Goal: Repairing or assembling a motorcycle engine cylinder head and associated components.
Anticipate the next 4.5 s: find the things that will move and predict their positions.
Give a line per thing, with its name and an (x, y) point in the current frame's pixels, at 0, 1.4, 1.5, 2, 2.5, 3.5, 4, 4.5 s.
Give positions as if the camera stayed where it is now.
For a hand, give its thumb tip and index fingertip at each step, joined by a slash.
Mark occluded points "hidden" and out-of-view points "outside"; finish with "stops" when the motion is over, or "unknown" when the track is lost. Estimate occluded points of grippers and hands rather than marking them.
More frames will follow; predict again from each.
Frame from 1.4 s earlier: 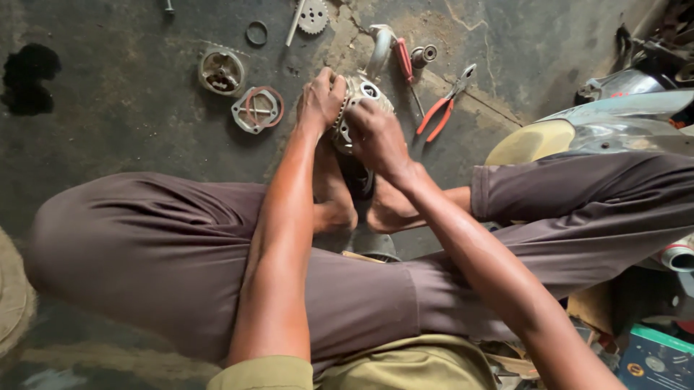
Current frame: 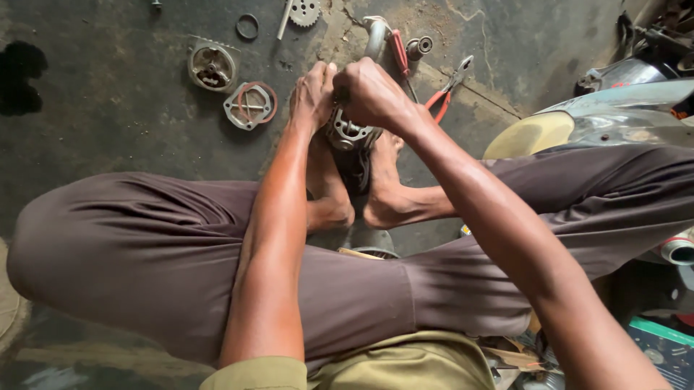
right hand: (345, 97)/(345, 94) (358, 86)/(352, 83) (350, 114)/(338, 103) (340, 112)/(335, 102) (337, 112)/(343, 107) (347, 125)/(348, 114) (343, 127)/(334, 106) (347, 116)/(347, 113)

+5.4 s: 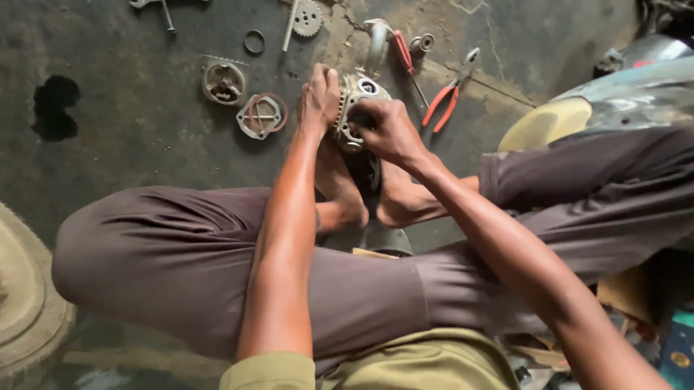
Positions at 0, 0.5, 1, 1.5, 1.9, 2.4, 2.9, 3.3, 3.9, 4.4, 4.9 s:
right hand: (353, 126)/(350, 116) (350, 128)/(348, 119) (347, 129)/(346, 121) (348, 139)/(345, 129) (348, 138)/(345, 126) (346, 137)/(346, 126) (351, 126)/(350, 115) (336, 127)/(342, 118) (341, 120)/(344, 109) (347, 100)/(353, 95) (345, 113)/(349, 107)

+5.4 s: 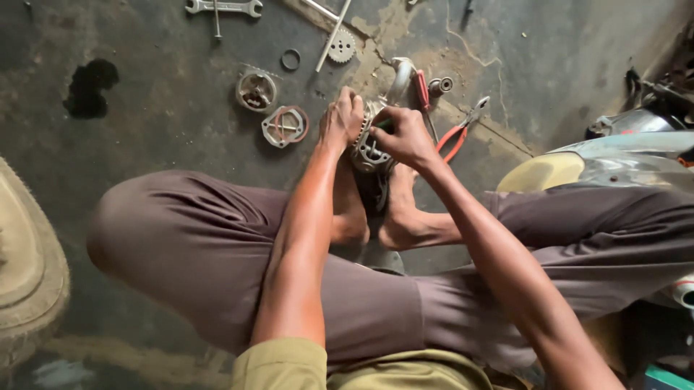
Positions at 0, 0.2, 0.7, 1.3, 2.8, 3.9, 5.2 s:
small green-handled tool: (381, 126) (382, 126) (384, 127) (387, 128) (383, 133) (392, 133) (395, 120)
right hand: (374, 129)/(376, 124) (366, 132)/(375, 131) (362, 140)/(370, 139) (378, 136)/(382, 130) (373, 141)/(376, 132) (381, 136)/(383, 128) (386, 125)/(386, 116)

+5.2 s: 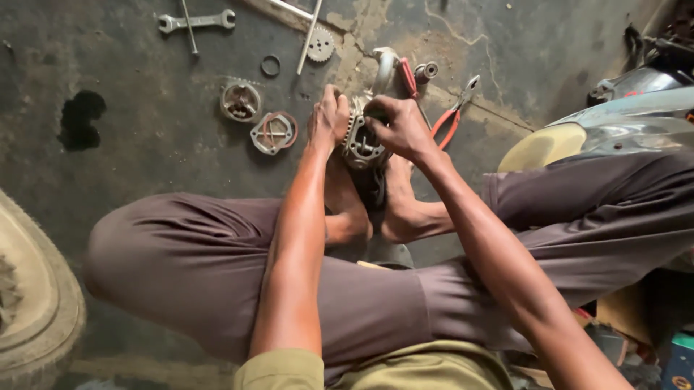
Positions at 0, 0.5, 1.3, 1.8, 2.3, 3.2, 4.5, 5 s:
right hand: (368, 121)/(368, 111) (372, 118)/(374, 110) (368, 120)/(372, 114) (365, 127)/(370, 119) (357, 126)/(361, 122) (361, 130)/(367, 129) (360, 120)/(362, 114) (357, 146)/(354, 138)

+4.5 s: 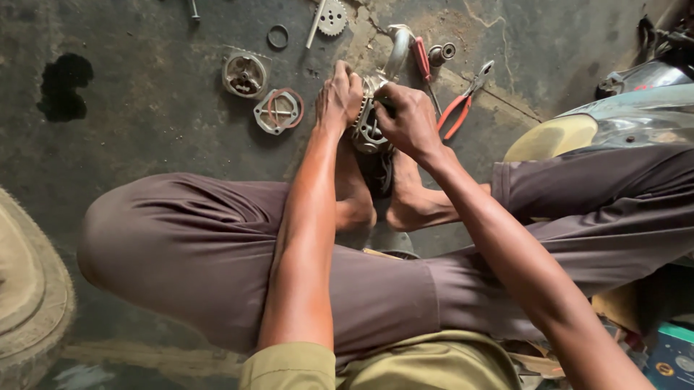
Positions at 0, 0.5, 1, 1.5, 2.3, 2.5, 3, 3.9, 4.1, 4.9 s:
right hand: (376, 102)/(379, 95) (371, 129)/(367, 121) (377, 96)/(382, 88) (377, 98)/(381, 89) (377, 107)/(378, 99) (376, 108)/(372, 97) (367, 113)/(363, 105) (375, 103)/(379, 92) (370, 99)/(378, 90) (378, 107)/(384, 100)

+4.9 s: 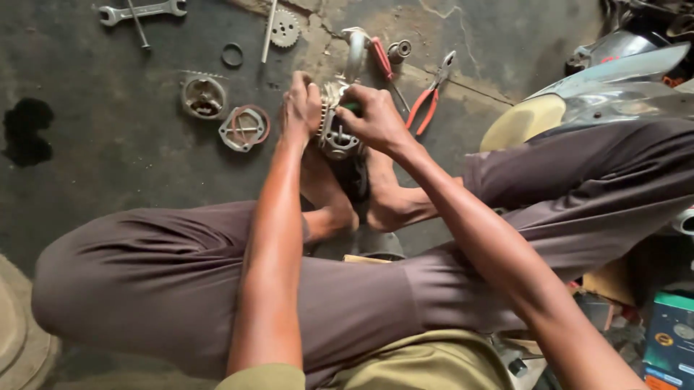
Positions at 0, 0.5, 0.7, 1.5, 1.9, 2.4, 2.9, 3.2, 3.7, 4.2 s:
right hand: (339, 110)/(345, 103) (331, 117)/(340, 111) (339, 120)/(342, 110) (340, 120)/(341, 111) (338, 114)/(339, 105) (336, 104)/(341, 97) (329, 135)/(333, 121) (346, 123)/(345, 113) (334, 155)/(334, 143) (332, 153)/(332, 147)

